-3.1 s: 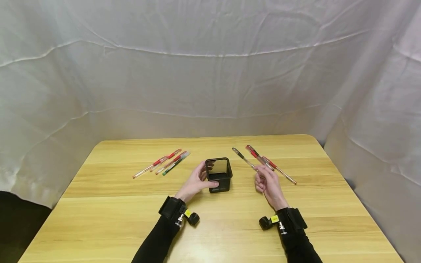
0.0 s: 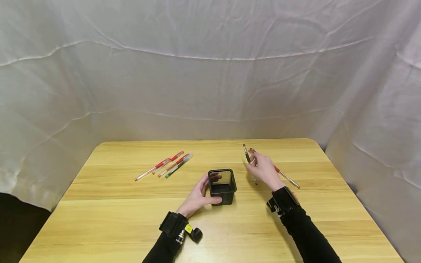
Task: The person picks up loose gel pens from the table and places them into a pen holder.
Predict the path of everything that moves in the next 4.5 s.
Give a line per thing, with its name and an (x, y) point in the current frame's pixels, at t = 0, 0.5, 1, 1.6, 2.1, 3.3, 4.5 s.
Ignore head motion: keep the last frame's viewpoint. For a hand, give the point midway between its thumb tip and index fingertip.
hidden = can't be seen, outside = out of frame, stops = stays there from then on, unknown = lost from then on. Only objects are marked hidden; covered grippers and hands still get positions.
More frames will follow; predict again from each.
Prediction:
black gel pen: (250, 164) (253, 160) (250, 156) (229, 171) (228, 178) stops
right hand: (251, 163) (253, 160) (249, 158) (231, 170) (257, 161) (261, 160) (261, 163)

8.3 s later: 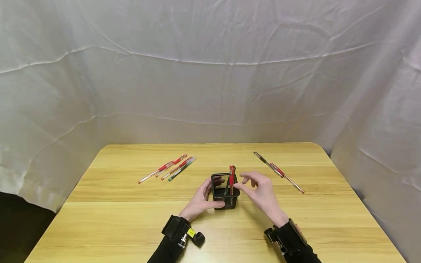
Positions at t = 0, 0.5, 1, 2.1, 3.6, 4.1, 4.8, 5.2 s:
black gel pen: (268, 164) (268, 164) (268, 164) (268, 164) (271, 173) stops
right hand: (240, 181) (265, 174) (270, 172) (265, 173) (274, 181) stops

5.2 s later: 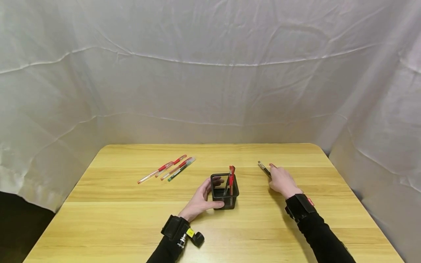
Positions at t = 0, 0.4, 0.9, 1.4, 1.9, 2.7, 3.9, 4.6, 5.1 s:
black gel pen: (270, 174) (271, 173) (270, 173) (267, 171) (262, 168) (244, 172) (218, 186) stops
red gel pen: (272, 165) (272, 165) (272, 165) (272, 165) (272, 165) (272, 165) (272, 165) (285, 178) (286, 178)
right hand: (275, 179) (274, 172) (271, 173) (268, 172) (263, 173) (245, 178) (289, 173) (285, 181) (284, 178)

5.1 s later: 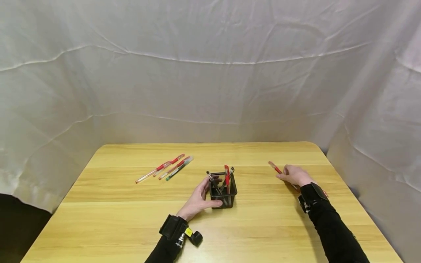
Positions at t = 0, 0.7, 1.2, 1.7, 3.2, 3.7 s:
red gel pen: (284, 176) (285, 175) (286, 174) (284, 171) (269, 152) (245, 164)
right hand: (282, 176) (285, 175) (289, 175) (286, 172) (275, 155) (249, 163)

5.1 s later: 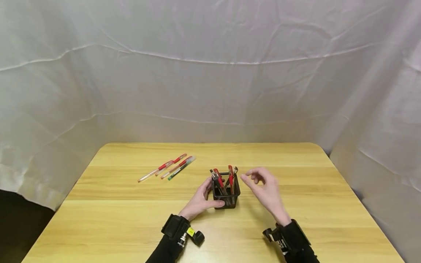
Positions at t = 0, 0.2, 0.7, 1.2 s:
right hand: (245, 178) (241, 183) (235, 189) (235, 190)

